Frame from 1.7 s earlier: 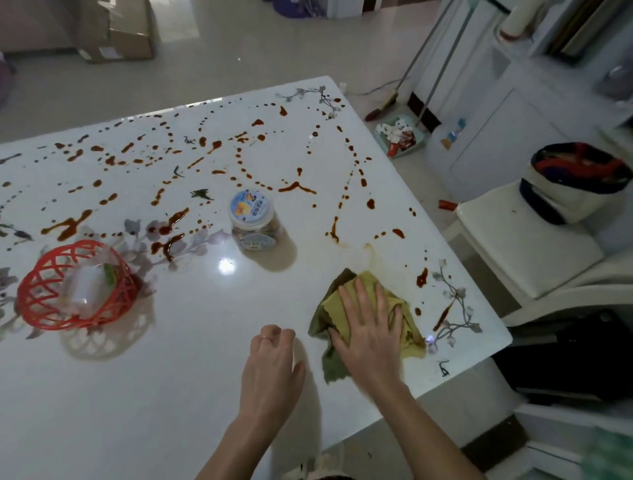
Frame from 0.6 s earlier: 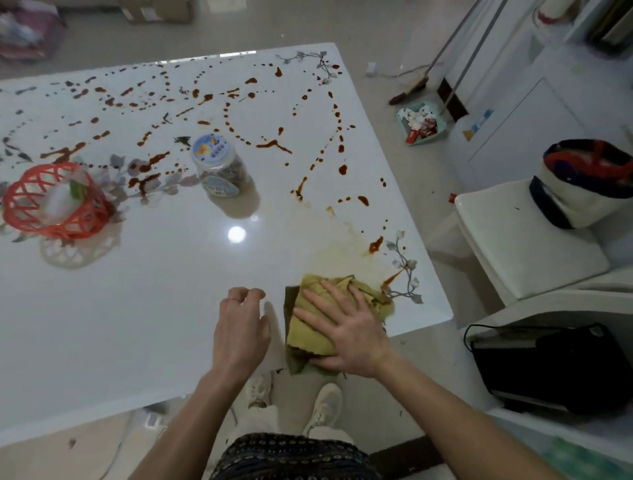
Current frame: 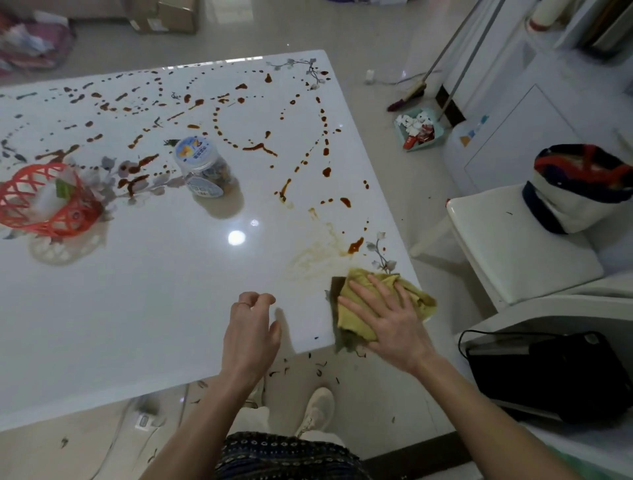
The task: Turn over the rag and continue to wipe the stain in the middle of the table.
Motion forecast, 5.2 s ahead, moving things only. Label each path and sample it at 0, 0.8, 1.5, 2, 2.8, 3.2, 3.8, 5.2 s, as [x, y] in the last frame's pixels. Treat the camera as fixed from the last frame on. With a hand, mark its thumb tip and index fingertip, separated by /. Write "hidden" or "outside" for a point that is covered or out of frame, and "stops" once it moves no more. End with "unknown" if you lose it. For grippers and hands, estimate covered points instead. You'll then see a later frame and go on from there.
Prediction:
green and yellow rag: [379, 308] [361, 307] [393, 302] [377, 290] [350, 250] [330, 223] [355, 211] [299, 263]
left hand: [274, 318]/[272, 297] [278, 322]/[276, 302] [277, 304]/[275, 287] [283, 303]/[282, 284] [263, 269]/[264, 252] [255, 259]/[257, 242] [254, 252]/[256, 238] [263, 293]/[259, 277]
right hand: [349, 338]/[343, 293] [325, 310]/[342, 274] [359, 319]/[377, 274] [347, 300]/[360, 262] [320, 247]/[333, 224] [299, 222]/[312, 196] [326, 208]/[342, 182] [277, 289]/[261, 261]

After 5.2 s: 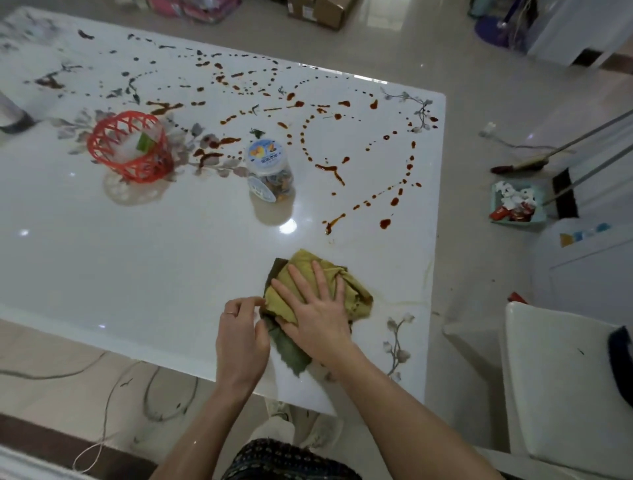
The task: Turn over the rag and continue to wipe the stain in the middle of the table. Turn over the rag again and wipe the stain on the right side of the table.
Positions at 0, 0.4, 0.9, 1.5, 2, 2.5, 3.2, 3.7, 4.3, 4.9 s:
green and yellow rag: [311, 303] [402, 278] [400, 308] [373, 324] [365, 342] [359, 339] [333, 370] [402, 344] [310, 350] [319, 282]
left hand: [259, 319]/[264, 301] [255, 308]/[260, 288] [301, 318]/[305, 300] [345, 310]/[343, 305] [363, 337]/[370, 326] [302, 317]/[307, 311] [292, 308]/[301, 299] [296, 313]/[306, 304] [269, 314]/[280, 308] [242, 291]/[253, 281]
right hand: [277, 319]/[277, 283] [378, 272]/[399, 244] [372, 300]/[398, 273] [369, 316]/[386, 275] [422, 284]/[423, 258] [319, 358]/[325, 313] [296, 401]/[298, 351] [374, 344]/[399, 311] [272, 398]/[264, 348] [285, 286]/[298, 257]

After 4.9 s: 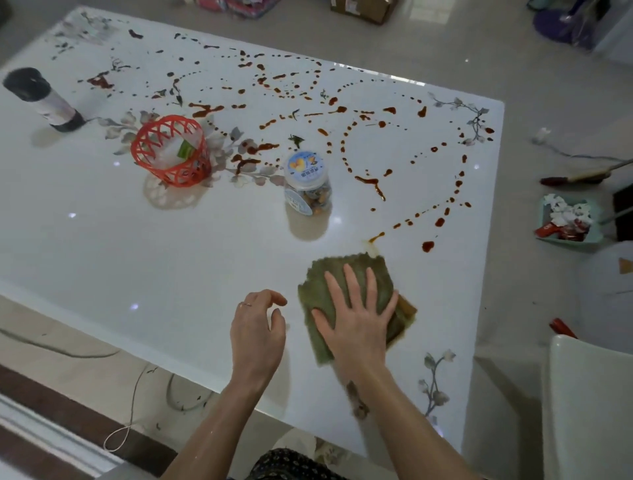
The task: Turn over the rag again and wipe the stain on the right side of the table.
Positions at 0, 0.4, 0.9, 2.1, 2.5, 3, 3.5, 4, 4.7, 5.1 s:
green and yellow rag: [352, 306] [369, 305] [401, 353] [441, 333] [448, 332] [416, 304] [382, 257] [395, 251] [434, 234] [447, 239]
left hand: [273, 311]/[284, 302] [313, 302]/[323, 293] [332, 319]/[343, 312] [393, 346]/[368, 310] [390, 349]/[369, 308] [377, 342]/[359, 311] [388, 274]/[362, 252] [415, 250]/[383, 233] [382, 273]/[350, 252] [383, 273]/[350, 253]
right hand: [316, 308]/[331, 277] [331, 306]/[347, 275] [359, 349]/[381, 316] [407, 350]/[423, 305] [449, 358]/[430, 313] [405, 345]/[381, 317] [368, 291]/[351, 260] [389, 277]/[370, 248] [425, 257]/[405, 234] [439, 265]/[421, 239]

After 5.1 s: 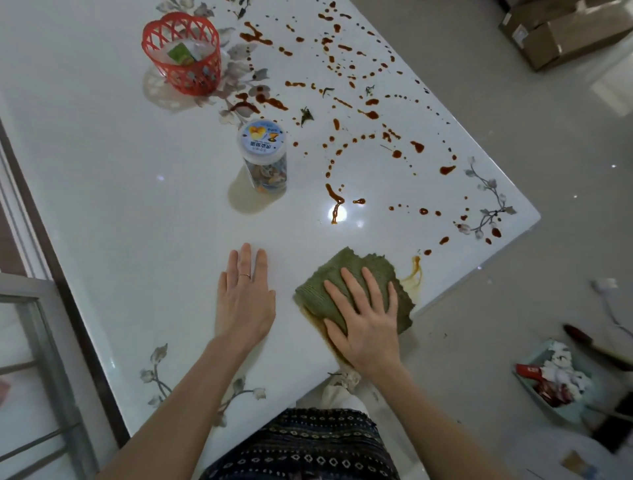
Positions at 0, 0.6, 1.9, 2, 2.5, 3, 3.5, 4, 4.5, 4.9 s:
green and yellow rag: [354, 300] [364, 300] [373, 293] [369, 284] [371, 281] [368, 263] [360, 232] [353, 215] [357, 213] [369, 223]
left hand: [270, 284]/[254, 245] [269, 285]/[255, 245] [286, 304]/[271, 264] [284, 304]/[272, 262] [282, 307]/[273, 262] [288, 303]/[273, 259] [303, 275]/[280, 239] [326, 263]/[291, 218] stops
right hand: [327, 315]/[332, 281] [334, 305]/[348, 275] [350, 323]/[343, 290] [349, 306]/[338, 277] [344, 301]/[340, 270] [346, 305]/[326, 279] [330, 253]/[321, 223] [326, 231]/[316, 213] [328, 227]/[320, 206] [337, 238]/[334, 211]

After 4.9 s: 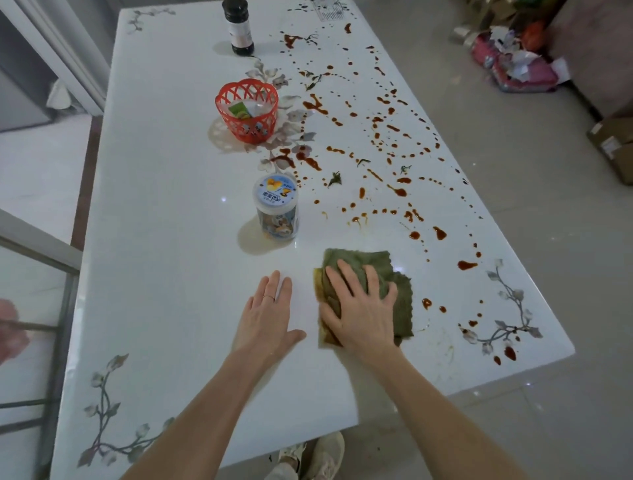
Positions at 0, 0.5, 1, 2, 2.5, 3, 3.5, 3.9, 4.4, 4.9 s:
green and yellow rag: [363, 298] [390, 313] [420, 325] [444, 360] [459, 359] [481, 352] [491, 346] [512, 329] [493, 345] [482, 340]
left hand: [305, 325]/[285, 270] [305, 325]/[285, 271] [304, 324]/[284, 271] [301, 326]/[283, 274] [339, 330]/[328, 276] [376, 333]/[373, 281] [395, 329]/[389, 279] [420, 321]/[392, 277] [419, 324]/[391, 278] [400, 327]/[387, 278]
right hand: [323, 303]/[332, 274] [353, 313]/[362, 285] [378, 318]/[394, 291] [404, 341]/[435, 329] [421, 333]/[456, 321] [446, 324]/[480, 311] [445, 329]/[468, 311] [471, 326]/[479, 303] [457, 349]/[459, 325] [475, 402]/[453, 338]

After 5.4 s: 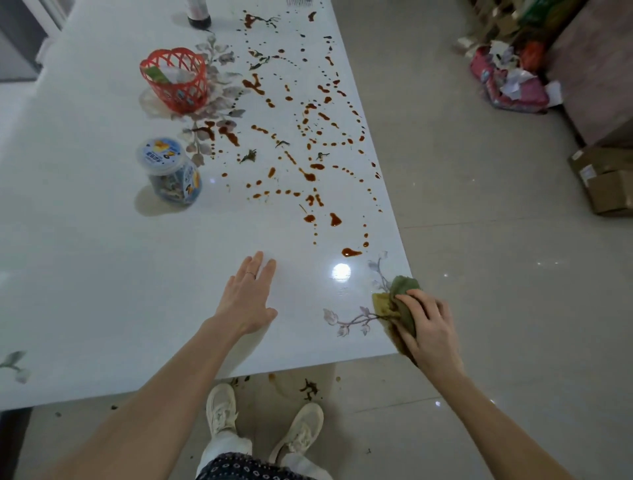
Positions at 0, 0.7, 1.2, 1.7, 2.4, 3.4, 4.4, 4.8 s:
green and yellow rag: [401, 316] [373, 294] [388, 274] [371, 244] [362, 220] [353, 233] [384, 266] [398, 293]
left hand: [275, 306]/[269, 253] [275, 307]/[270, 252] [278, 304]/[268, 251] [282, 303]/[270, 250] [286, 299]/[270, 248] [282, 291]/[272, 247] [335, 282]/[295, 247] [336, 285]/[295, 249]
right hand: [398, 318]/[405, 297] [353, 308]/[356, 279] [370, 275]/[378, 256] [347, 245]/[358, 226] [338, 220]/[353, 202] [324, 232]/[344, 217] [358, 276]/[369, 252] [371, 300]/[382, 273]

